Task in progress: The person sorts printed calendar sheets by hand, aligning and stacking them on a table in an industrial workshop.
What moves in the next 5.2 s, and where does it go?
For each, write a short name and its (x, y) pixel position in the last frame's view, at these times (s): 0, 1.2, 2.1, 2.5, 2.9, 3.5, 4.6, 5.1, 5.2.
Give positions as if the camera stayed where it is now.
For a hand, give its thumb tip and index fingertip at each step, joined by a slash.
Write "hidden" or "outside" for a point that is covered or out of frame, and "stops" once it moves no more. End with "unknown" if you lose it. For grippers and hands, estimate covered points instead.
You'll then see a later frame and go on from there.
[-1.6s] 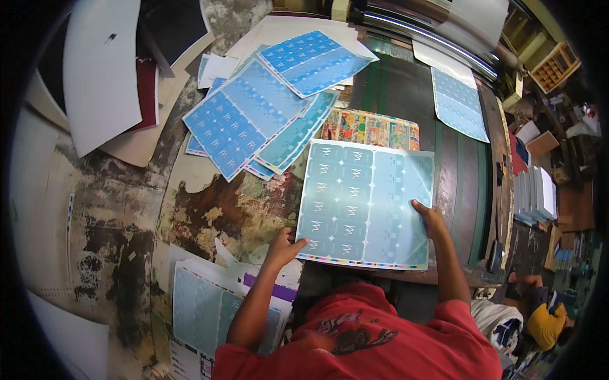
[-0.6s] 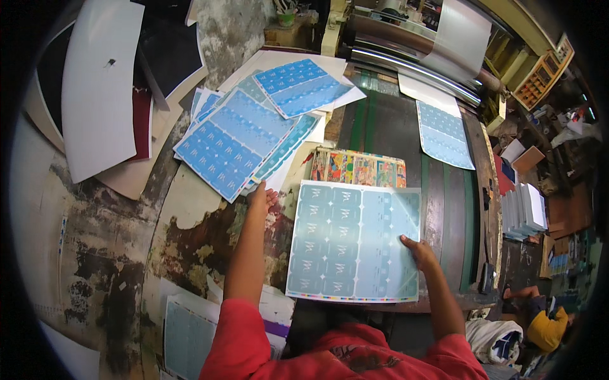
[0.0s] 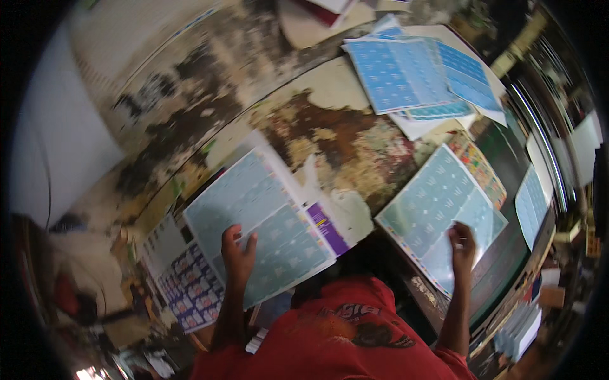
stack of teal printed sheets: (442, 217) (429, 229) stops
stack of teal printed sheets: (259, 228) (253, 241) (257, 244) (253, 244) (236, 252) (244, 233) (248, 247) (194, 264) (229, 258)
left hand: (256, 239)/(239, 228) (251, 306)/(246, 303) (240, 311)/(241, 304) (269, 301)/(257, 295) (262, 300)/(253, 293) (264, 291)/(254, 288) (242, 318)/(238, 310) (132, 257)/(139, 249) (164, 239)/(172, 238)
right hand: (449, 233)/(454, 225) (336, 262)/(342, 249) (339, 273)/(339, 265) (340, 266)/(341, 264) (285, 295)/(278, 280) (282, 286)/(288, 275) (346, 269)/(333, 261) (230, 169)/(245, 156) (251, 169)/(261, 163)

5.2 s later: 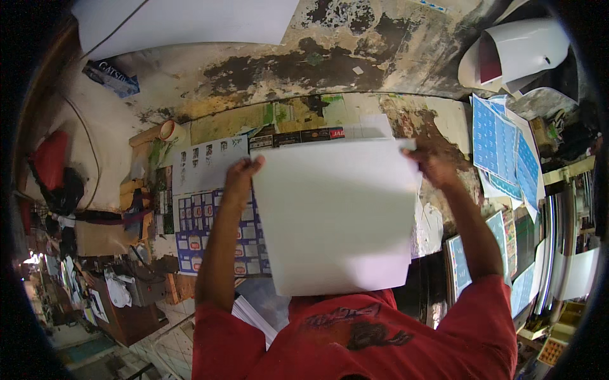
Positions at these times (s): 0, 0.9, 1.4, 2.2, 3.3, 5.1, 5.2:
stack of teal printed sheets: (336, 217) (340, 195) (339, 207) (338, 222) (333, 199) (336, 211) (337, 212)
left hand: (260, 156)/(262, 159) (314, 210)/(306, 168) (308, 197)/(296, 169) (326, 289)/(330, 277) (333, 257)/(314, 259) (281, 168)/(280, 167) (284, 170)/(280, 167)
right hand: (411, 150)/(409, 149) (362, 195)/(362, 160) (372, 196)/(369, 160) (363, 289)/(361, 273) (350, 256)/(370, 252) (379, 155)/(372, 157) (378, 155)/(371, 157)

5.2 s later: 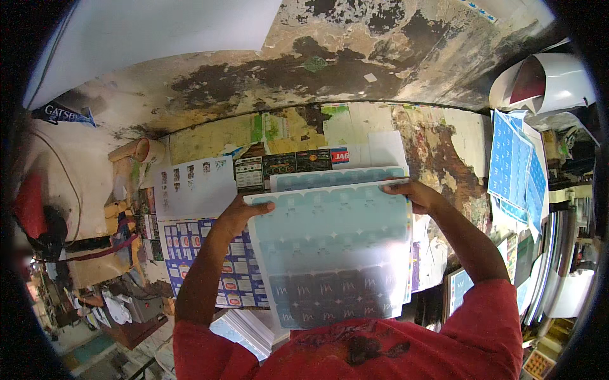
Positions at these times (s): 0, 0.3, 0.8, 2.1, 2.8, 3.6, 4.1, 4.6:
stack of teal printed sheets: (333, 253) (337, 251) (335, 249) (349, 232) (364, 233) (474, 298) (468, 293) (470, 290)
left hand: (271, 203)/(267, 194) (284, 205)/(279, 192) (283, 214)/(275, 194) (239, 327)/(231, 307) (286, 281)/(247, 258) (489, 263)/(478, 251) (439, 294)/(458, 257) (433, 276)/(455, 256)
right hand: (384, 188)/(375, 185) (375, 193)/(369, 183) (380, 219)/(377, 182) (459, 199)/(454, 175) (436, 232)/(446, 210) (474, 335)/(467, 333) (470, 332)/(464, 334) (489, 317)/(498, 305)

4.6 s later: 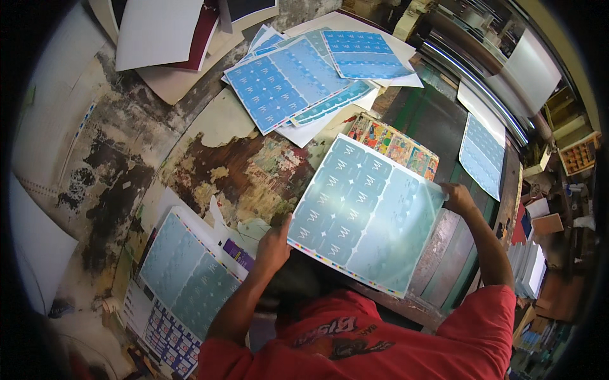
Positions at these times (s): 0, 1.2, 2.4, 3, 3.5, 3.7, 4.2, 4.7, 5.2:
stack of teal printed sheets: (369, 213) (357, 225) stops
stack of teal printed sheets: (190, 274) (191, 287) (193, 297) (177, 302) (175, 290) (173, 287) (189, 295) (156, 322) (193, 292)
left hand: (287, 247)/(286, 214) (214, 337)/(212, 336) (224, 341)/(211, 340) (215, 335)/(204, 329) (221, 326)/(216, 326) (218, 323)/(215, 325) (236, 340)/(221, 336) (156, 359)/(151, 355) (145, 288)/(154, 284)
right hand: (443, 204)/(439, 185) (260, 277)/(264, 270) (270, 292)/(272, 283) (231, 320)/(218, 310) (234, 317)/(232, 307) (225, 316)/(228, 307) (265, 317)/(250, 303) (200, 290)/(194, 274) (175, 221)/(181, 224)

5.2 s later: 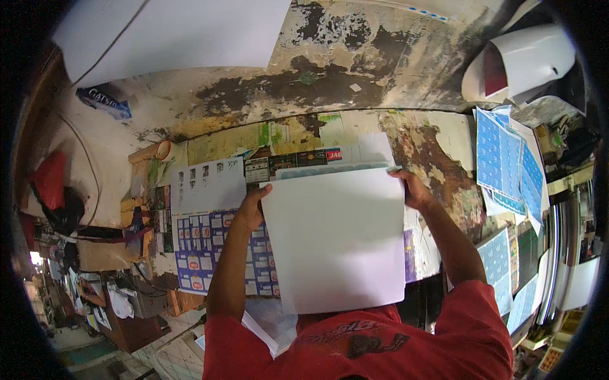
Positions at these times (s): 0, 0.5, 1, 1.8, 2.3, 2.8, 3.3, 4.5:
stack of teal printed sheets: (336, 239) (341, 218) (332, 208) (337, 248) (336, 255) (331, 208) (330, 213) (333, 247)
left hand: (270, 185)/(276, 188) (307, 209)/(296, 190) (310, 243)/(299, 202) (324, 308)/(324, 298) (320, 302)/(316, 290) (319, 226)/(302, 234) (329, 283)/(311, 282) (311, 171)/(287, 188)
right hand: (391, 171)/(382, 174) (371, 190)/(369, 180) (364, 233)/(365, 185) (360, 311)/(360, 296) (363, 298)/(367, 285) (344, 223)/(363, 225) (351, 278)/(369, 274) (343, 167)/(366, 184)

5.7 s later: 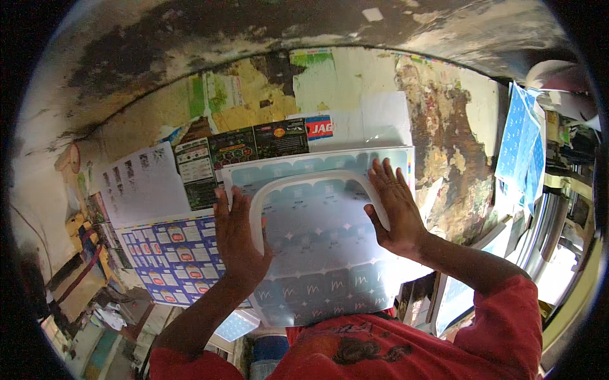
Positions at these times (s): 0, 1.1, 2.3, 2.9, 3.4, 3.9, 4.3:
stack of teal printed sheets: (322, 247) (172, 231) (174, 251) stops
left hand: (257, 221)/(246, 195) (140, 261)/(138, 257) (274, 294)/(262, 281) (259, 292)/(256, 282) (275, 304)/(260, 298) (318, 319)/(318, 317) (321, 308)/(313, 303)
right hand: (370, 208)/(373, 170) (211, 272)/(218, 251) (384, 280)/(394, 271) (386, 281)/(386, 273) (391, 287)/(389, 278) (339, 321)/(357, 314) (340, 301)/(349, 294)

